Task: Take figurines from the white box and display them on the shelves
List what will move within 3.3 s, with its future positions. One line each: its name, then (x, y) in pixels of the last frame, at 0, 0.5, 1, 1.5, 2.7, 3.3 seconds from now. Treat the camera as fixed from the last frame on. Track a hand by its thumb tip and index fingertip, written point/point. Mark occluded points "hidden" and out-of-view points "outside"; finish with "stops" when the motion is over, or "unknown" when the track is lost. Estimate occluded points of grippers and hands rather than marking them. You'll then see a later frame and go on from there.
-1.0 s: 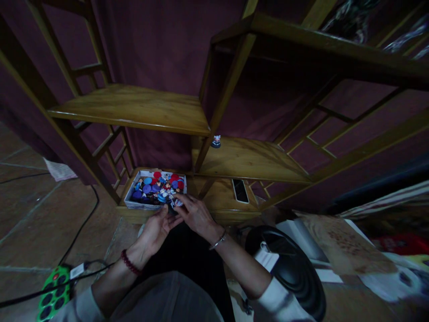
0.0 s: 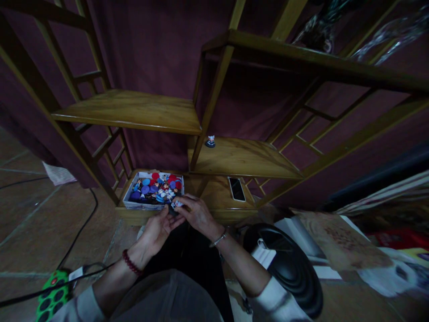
small white figurine with dark round base: (176, 205) (176, 207) (182, 215) (182, 216) (183, 208) (177, 204)
left hand: (170, 207)/(174, 205) (170, 209)/(176, 207) (176, 216)/(181, 213) (175, 216)/(181, 214) (175, 211)/(180, 206) (169, 208)/(174, 203)
right hand: (175, 208)/(171, 202) (176, 211)/(172, 204) (182, 218)/(178, 212) (182, 218)/(178, 212) (181, 212)/(179, 206) (174, 208)/(173, 205)

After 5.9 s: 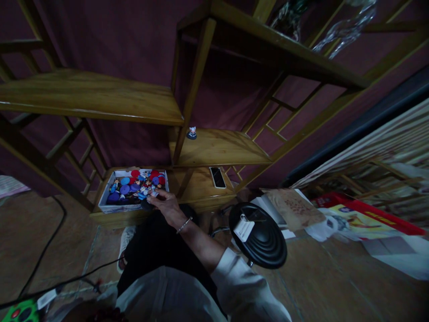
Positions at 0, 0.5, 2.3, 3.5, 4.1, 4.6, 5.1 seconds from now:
small white figurine with dark round base: (153, 195) (156, 191) (160, 185) (163, 185) stops
right hand: (148, 197)/(148, 193) (151, 193)/(152, 188) (156, 186)/(157, 182) (158, 186)/(159, 182) stops

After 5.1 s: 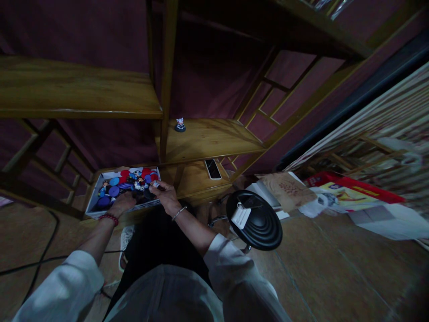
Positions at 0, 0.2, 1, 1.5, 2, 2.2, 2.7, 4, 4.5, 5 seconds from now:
left hand: (137, 198)/(137, 200) (136, 197)/(136, 198) (122, 193)/(124, 189) (137, 200)/(138, 202) (139, 202)/(142, 204) (136, 200)/(142, 199) (134, 198)/(138, 199) (124, 184)/(129, 182) (140, 200)/(143, 201) (143, 198)/(143, 194)

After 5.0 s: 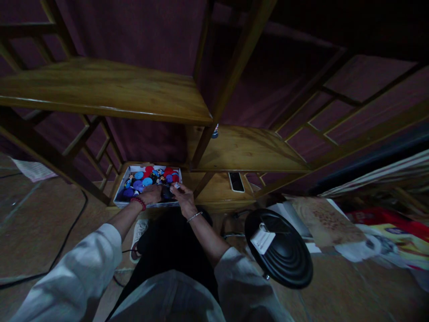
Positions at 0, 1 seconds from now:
small white figurine with dark round base: (176, 186) (166, 185)
left hand: (164, 198)/(164, 193) (159, 190)/(159, 194)
right hand: (171, 187)/(172, 183) (162, 188)/(163, 184)

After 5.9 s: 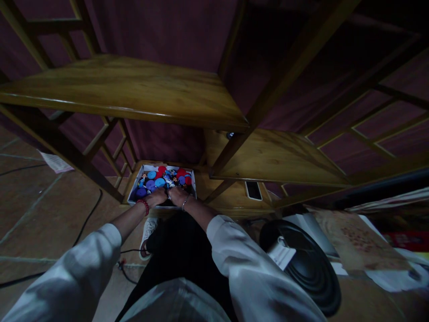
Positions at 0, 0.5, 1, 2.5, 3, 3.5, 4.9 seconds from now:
right hand: (172, 198)/(169, 198) (173, 197)/(169, 198) (172, 196)/(169, 197) (175, 199)/(174, 196) (176, 197)/(174, 193) (177, 194)/(175, 189) (177, 191)/(175, 187)

